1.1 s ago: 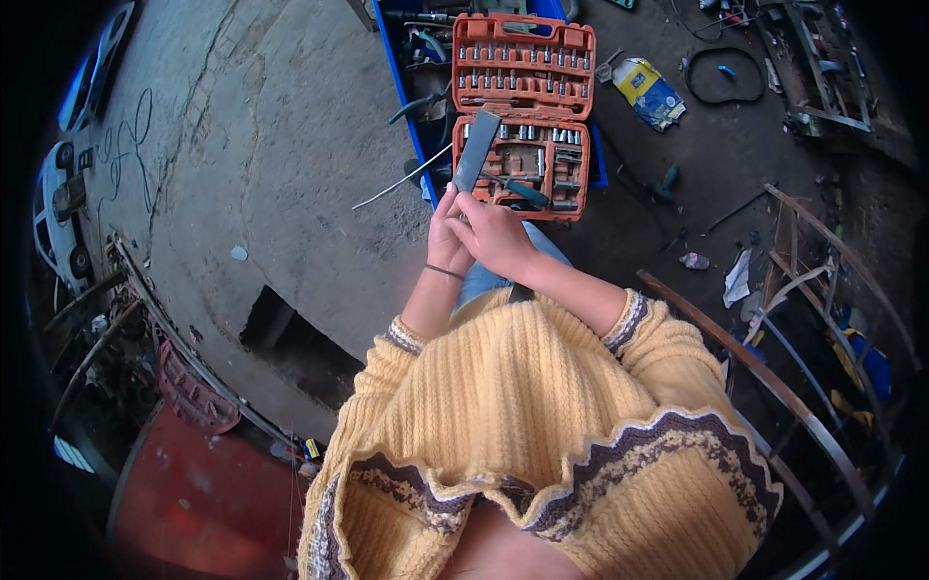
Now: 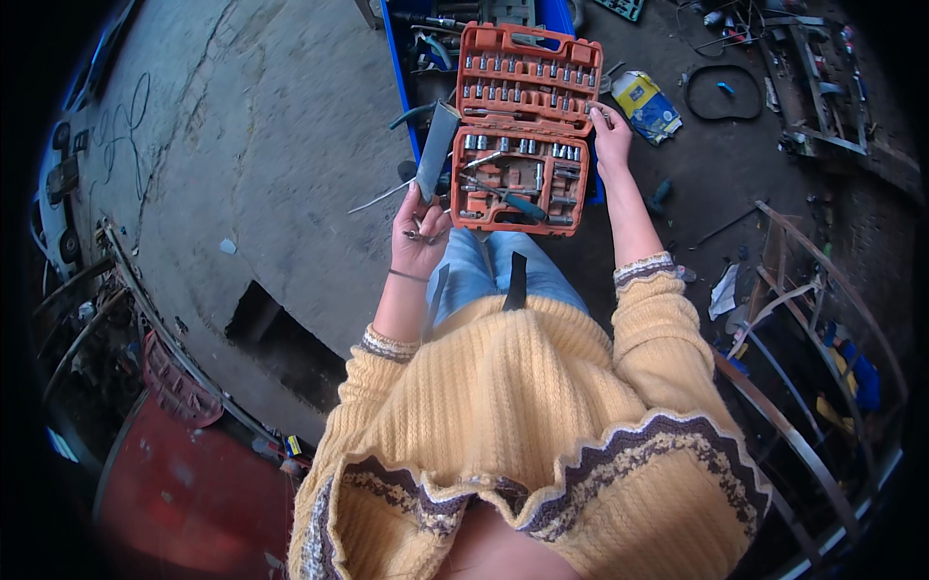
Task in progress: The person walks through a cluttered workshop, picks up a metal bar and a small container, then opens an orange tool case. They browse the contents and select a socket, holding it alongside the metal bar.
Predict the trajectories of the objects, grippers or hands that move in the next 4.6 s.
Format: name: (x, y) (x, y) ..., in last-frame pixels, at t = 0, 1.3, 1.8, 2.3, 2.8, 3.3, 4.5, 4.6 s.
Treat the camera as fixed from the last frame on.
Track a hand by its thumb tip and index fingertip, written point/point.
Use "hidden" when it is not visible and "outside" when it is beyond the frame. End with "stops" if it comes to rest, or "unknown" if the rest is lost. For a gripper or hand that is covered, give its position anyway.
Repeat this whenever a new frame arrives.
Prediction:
flat grey metal bar: (436, 151) (421, 168) (434, 173) (433, 173) (427, 176) (420, 178) (407, 175) (405, 176)
left hand: (410, 184)/(414, 209) (394, 200)/(403, 217) (401, 204)/(414, 221) (402, 204)/(415, 213) (396, 206)/(406, 223) (391, 208)/(398, 228) (382, 207)/(390, 222) (379, 205)/(389, 217)
right hand: (593, 108)/(589, 103) (544, 199)/(557, 196) (584, 445)/(571, 428) (586, 424)/(576, 405) (537, 390)/(527, 368) (508, 378)/(502, 357) (548, 97)/(558, 99) (546, 97)/(556, 101)

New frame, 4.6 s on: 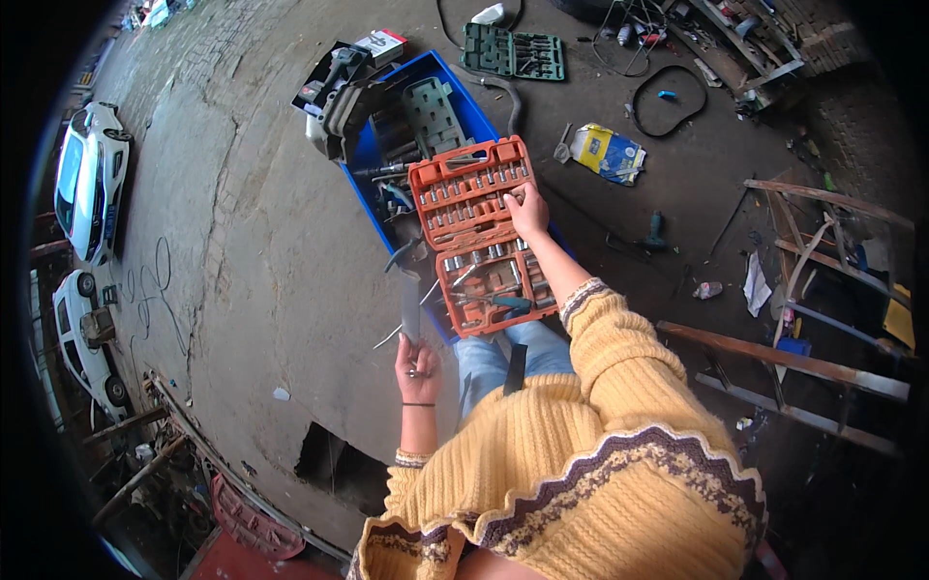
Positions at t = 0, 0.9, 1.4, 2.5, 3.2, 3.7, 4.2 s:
flat grey metal bar: (411, 307) (430, 272) (504, 223) (482, 245) (413, 308) (404, 300) (406, 301)
small chrome socket: (511, 196) (517, 266) (514, 314) (502, 331) (521, 191) hidden hidden
left hand: (397, 337)/(408, 345) (413, 298)/(427, 302) (475, 259)/(485, 278) (464, 276)/(475, 296) (405, 342)/(415, 351) (396, 338)/(405, 343) (399, 338)/(407, 344)
right hand: (505, 196)/(515, 196) (510, 271)/(516, 277) (526, 301)/(528, 309) (503, 324)/(512, 322) (519, 189)/(527, 187) (522, 195)/(548, 180) (522, 197)/(542, 190)

